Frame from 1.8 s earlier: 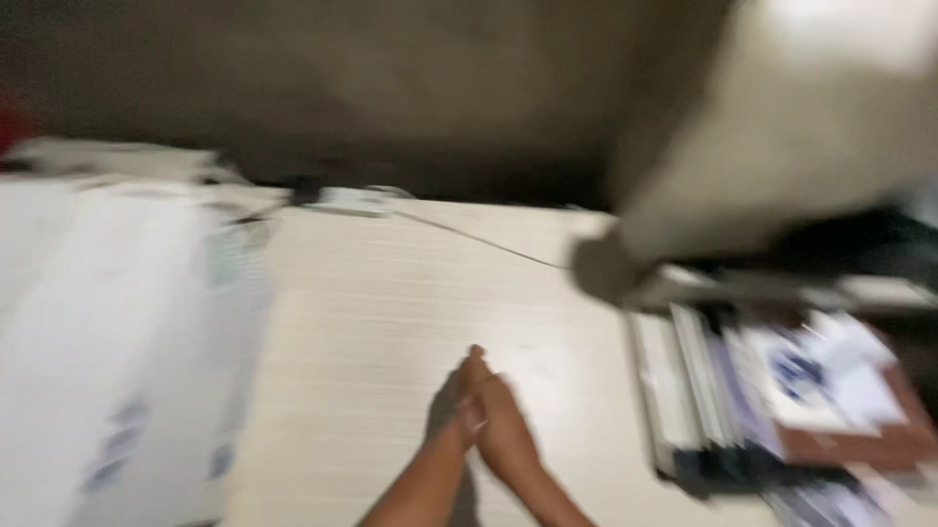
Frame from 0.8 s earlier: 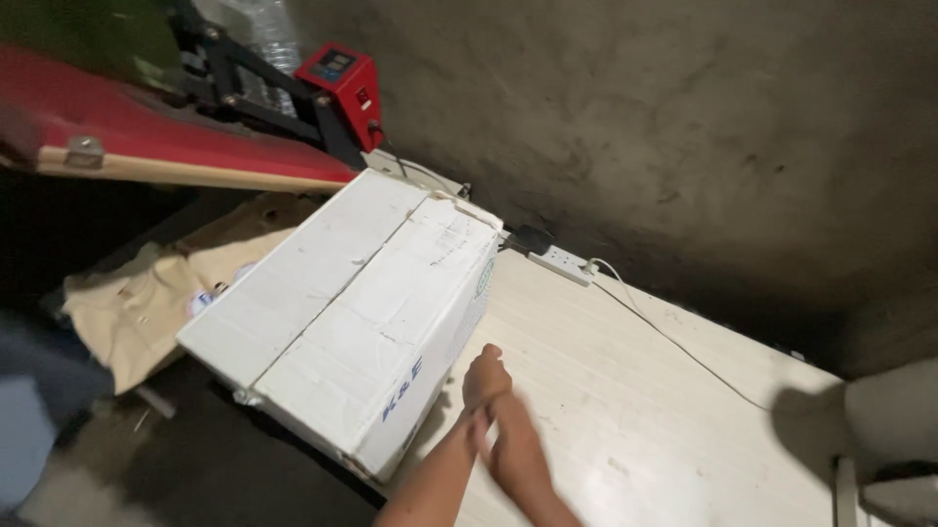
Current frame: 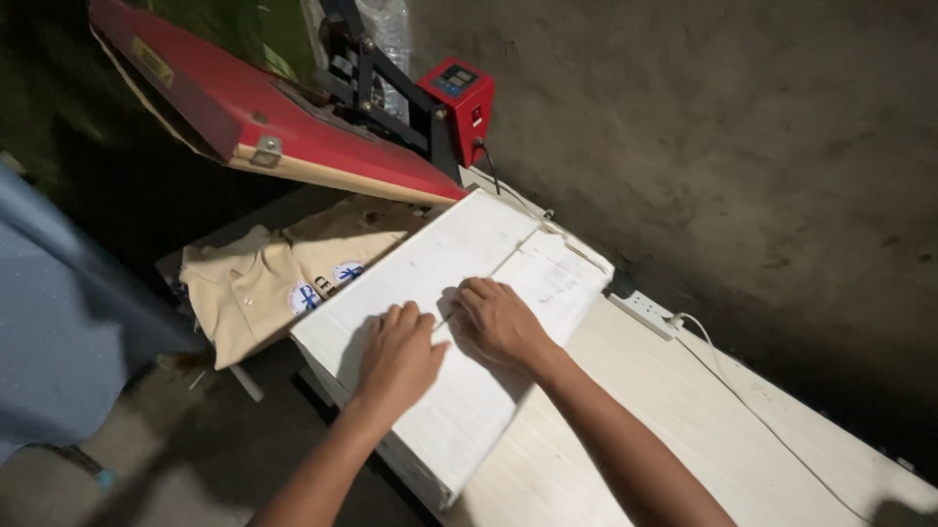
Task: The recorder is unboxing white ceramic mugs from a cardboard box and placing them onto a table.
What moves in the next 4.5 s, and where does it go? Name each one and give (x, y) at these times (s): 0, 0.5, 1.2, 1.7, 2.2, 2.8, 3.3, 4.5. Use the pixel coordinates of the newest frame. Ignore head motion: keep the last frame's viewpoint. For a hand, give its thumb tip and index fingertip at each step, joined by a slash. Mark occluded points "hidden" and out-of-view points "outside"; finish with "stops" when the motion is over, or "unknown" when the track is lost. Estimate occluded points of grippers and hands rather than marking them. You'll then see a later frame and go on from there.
white cardboard box: (451, 334) (444, 330) (444, 336) (444, 335) (456, 348) (478, 353) (481, 359) (471, 355)
left hand: (443, 344)/(429, 321) (436, 368)/(447, 358) (414, 348)/(430, 328) (311, 316)/(314, 305) (300, 314)/(311, 314) (345, 363)/(333, 338) (384, 392)/(387, 356) (410, 285)/(418, 291)
right hand: (456, 318)/(458, 299) (475, 303)/(497, 298) (551, 401)/(565, 386) (582, 277)/(618, 261) (597, 306)/(625, 310) (614, 276)/(626, 300) (627, 293)/(641, 322) (626, 294)/(639, 309)

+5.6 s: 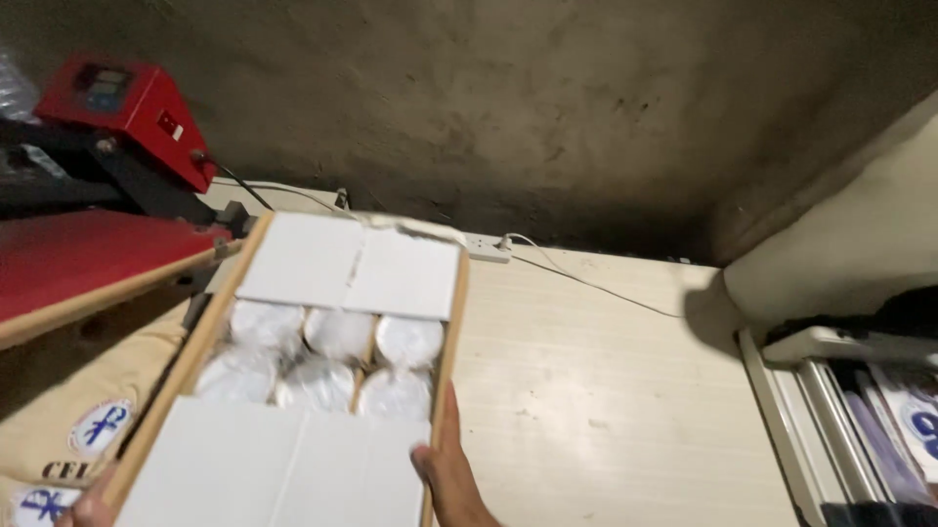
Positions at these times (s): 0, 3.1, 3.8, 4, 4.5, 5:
white cardboard box: (308, 381) (349, 367) (297, 380) stops
white ceramic mug: hidden (398, 473) (398, 473) (392, 478) (401, 474) (414, 387)
clear plastic bag: hidden (398, 473) (398, 473) (392, 478) (401, 474) (422, 379)
right hand: (422, 449)/(453, 388) (418, 330)/(379, 295) (417, 506)/(362, 457) (412, 503)/(364, 446) (433, 515)/(353, 462) (430, 407)/(420, 342)

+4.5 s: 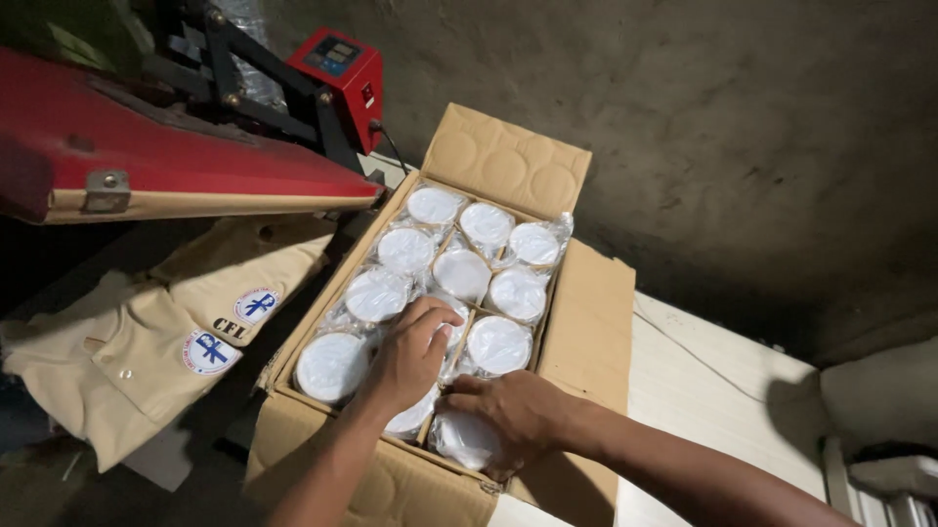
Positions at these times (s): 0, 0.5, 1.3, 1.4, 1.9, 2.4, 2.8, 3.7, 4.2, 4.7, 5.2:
white ceramic mug: (469, 436) (507, 360) (464, 376) (463, 372) (479, 371) (511, 375) (528, 349) (469, 351) (476, 360) (492, 346) (512, 366)
clear plastic bag: (469, 436) (516, 356) (479, 372) (477, 369) (482, 371) (511, 381) (516, 364) (489, 341) (479, 364) (473, 363) (474, 377)
left hand: (446, 330)/(456, 325) (415, 316)/(442, 301) (410, 332)/(450, 319) (409, 331)/(448, 320) (404, 322)/(457, 317) (475, 386)/(475, 376) (455, 381)/(460, 376) (483, 398)/(452, 308) (476, 405)/(445, 303) (434, 353)/(430, 342) (430, 356)/(419, 354)
right hand: (501, 475)/(444, 404) (538, 371)/(530, 320) (553, 329)/(542, 328) (562, 327)/(559, 314) (512, 372)/(528, 303) (553, 346)/(513, 337) (586, 322)/(532, 317) (633, 297)/(613, 280) (506, 408)/(504, 385) (526, 337)/(510, 331) (555, 331)/(523, 334)

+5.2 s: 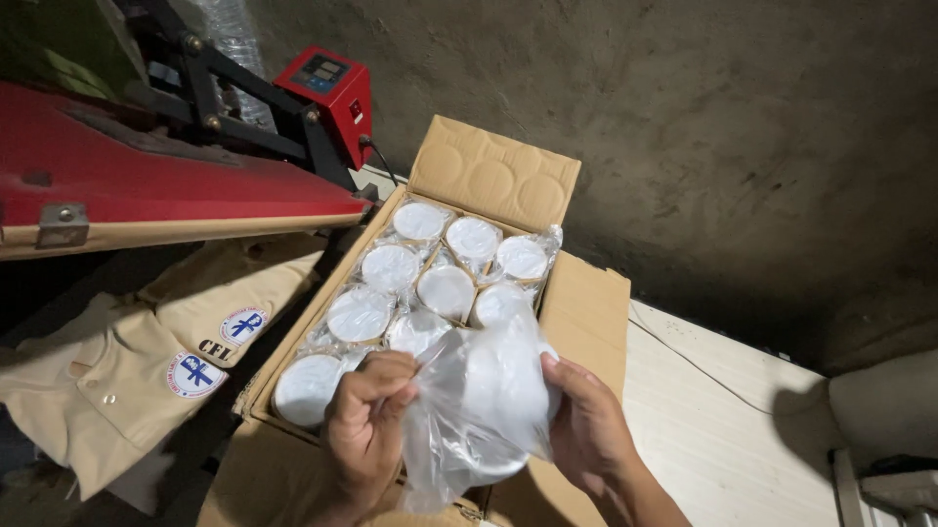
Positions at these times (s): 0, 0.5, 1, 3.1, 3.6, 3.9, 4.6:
white ceramic mug: (506, 392) (564, 347) (548, 354) (632, 310) (641, 315) stops
white ceramic mug: (365, 415) (365, 415) (365, 415) (365, 415) (365, 415) (372, 436) (405, 369)
clear plastic bag: (462, 410) (442, 431) (472, 443) hidden (452, 469) stops
clear plastic bag: (365, 413) (365, 413) (365, 413) (365, 413) (365, 413) (371, 436) (404, 360)
left hand: (414, 389)/(403, 387) (381, 420)/(374, 421) (463, 468)/(460, 465) unknown
right hand: (547, 357)/(516, 359) (616, 343)/(576, 332) (601, 357)/(570, 344) (631, 278)/(635, 268) (396, 449)/(383, 400) (394, 474)/(364, 402) (414, 437)/(426, 350)

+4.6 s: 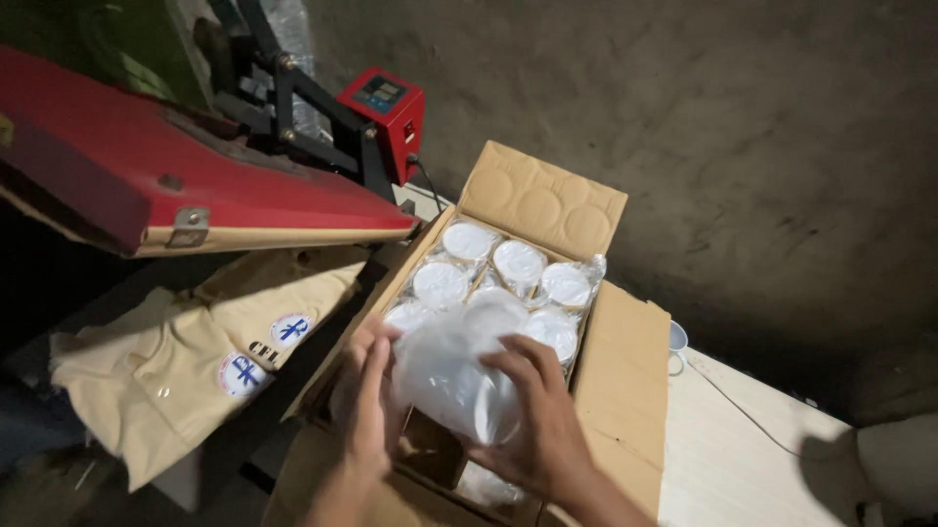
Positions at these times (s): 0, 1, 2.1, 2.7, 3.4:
white ceramic mug: (457, 378) (430, 384) (464, 361) (537, 357) (608, 449)
clear plastic bag: (457, 369) (439, 409) (449, 396) (436, 429) (485, 412)
left hand: (372, 349)/(380, 335) (366, 361)/(442, 343) (434, 401)/(405, 329) (420, 460)/(422, 440) (501, 443)/(495, 409)
right hand: (465, 445)/(487, 360) (513, 428)/(513, 423) (526, 329)/(509, 348) (598, 346)/(565, 338) (659, 450)/(639, 446)

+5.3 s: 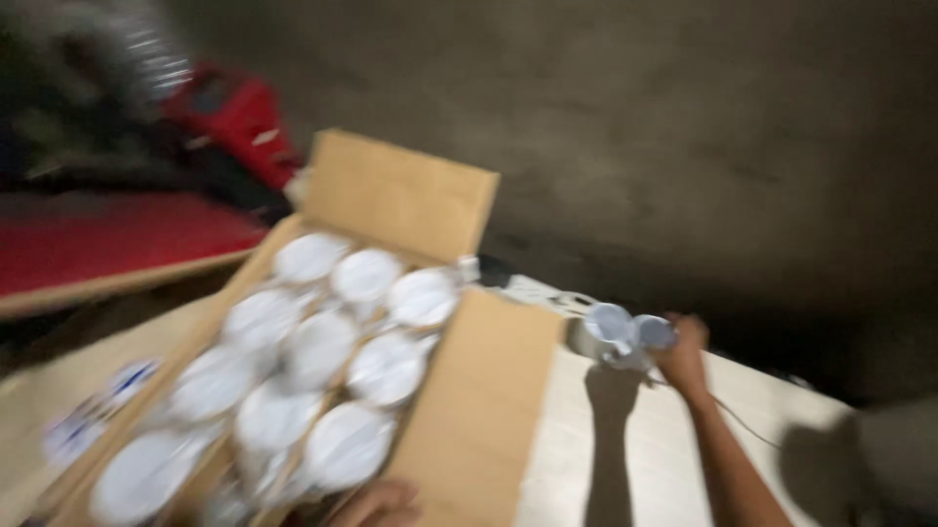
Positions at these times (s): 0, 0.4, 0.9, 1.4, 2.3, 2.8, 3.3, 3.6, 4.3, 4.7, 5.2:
white ceramic mug: (652, 340) (633, 357) stops
white ceramic mug: (144, 476) (144, 476) (167, 471) (134, 461) (239, 475) (247, 484) (236, 477) (260, 441) (289, 419) (301, 431) outside
clear plastic bag: (147, 473) (147, 473) (162, 473) (107, 471) (165, 508) outside outside (117, 514) (172, 484) (181, 453) outside
left hand: outside/(399, 514) (182, 443)/(186, 426) (118, 428)/(147, 412) (46, 464)/(63, 427) (157, 467)/(238, 428) (152, 476)/(271, 438) outside/(244, 419) (94, 470)/(107, 459) (200, 502)/(186, 486) (196, 435)/(204, 423) (337, 513)/(360, 431)
right hand: (648, 343)/(670, 318) (370, 446)/(350, 414) (166, 516)/(197, 420) (173, 524)/(161, 390) (259, 492)/(256, 486) (249, 450)/(255, 411) (268, 438)/(273, 417) (290, 411)/(306, 387) (320, 415)/(325, 398) (329, 428)/(341, 398) outside/(420, 519)

